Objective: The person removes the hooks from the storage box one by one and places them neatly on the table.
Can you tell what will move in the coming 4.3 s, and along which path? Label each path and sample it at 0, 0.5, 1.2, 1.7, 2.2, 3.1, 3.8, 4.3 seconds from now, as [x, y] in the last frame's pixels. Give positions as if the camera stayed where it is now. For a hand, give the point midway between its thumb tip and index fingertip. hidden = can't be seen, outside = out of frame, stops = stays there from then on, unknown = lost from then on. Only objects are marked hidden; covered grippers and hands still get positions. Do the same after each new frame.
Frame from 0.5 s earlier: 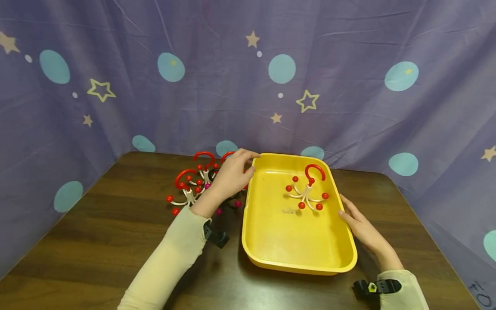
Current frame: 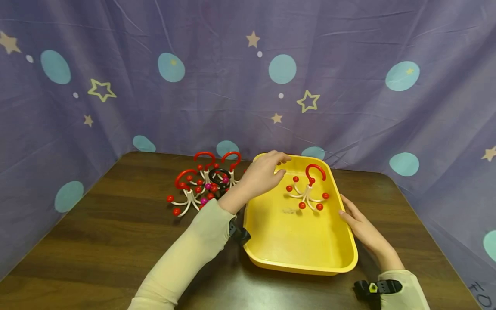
white multi-prong hanger with red hook and ball tips: [308, 189] [308, 189] [309, 189] [307, 189] [303, 189] [300, 191] [291, 186] [282, 186]
left hand: [283, 166] [306, 165] [314, 169] [312, 169] [307, 168] [301, 168] [292, 162] [284, 162]

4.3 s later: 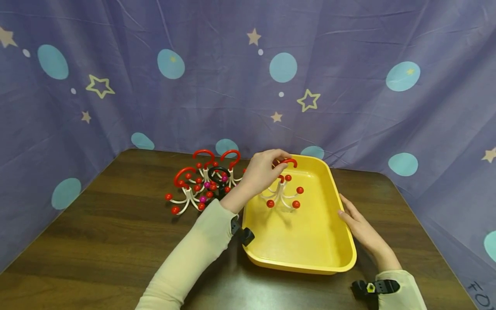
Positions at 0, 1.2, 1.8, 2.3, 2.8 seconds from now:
white multi-prong hanger with red hook and ball tips: [282, 185] [238, 188] [219, 199] [212, 210] [211, 213]
left hand: [284, 161] [236, 160] [215, 172] [206, 185] [205, 190]

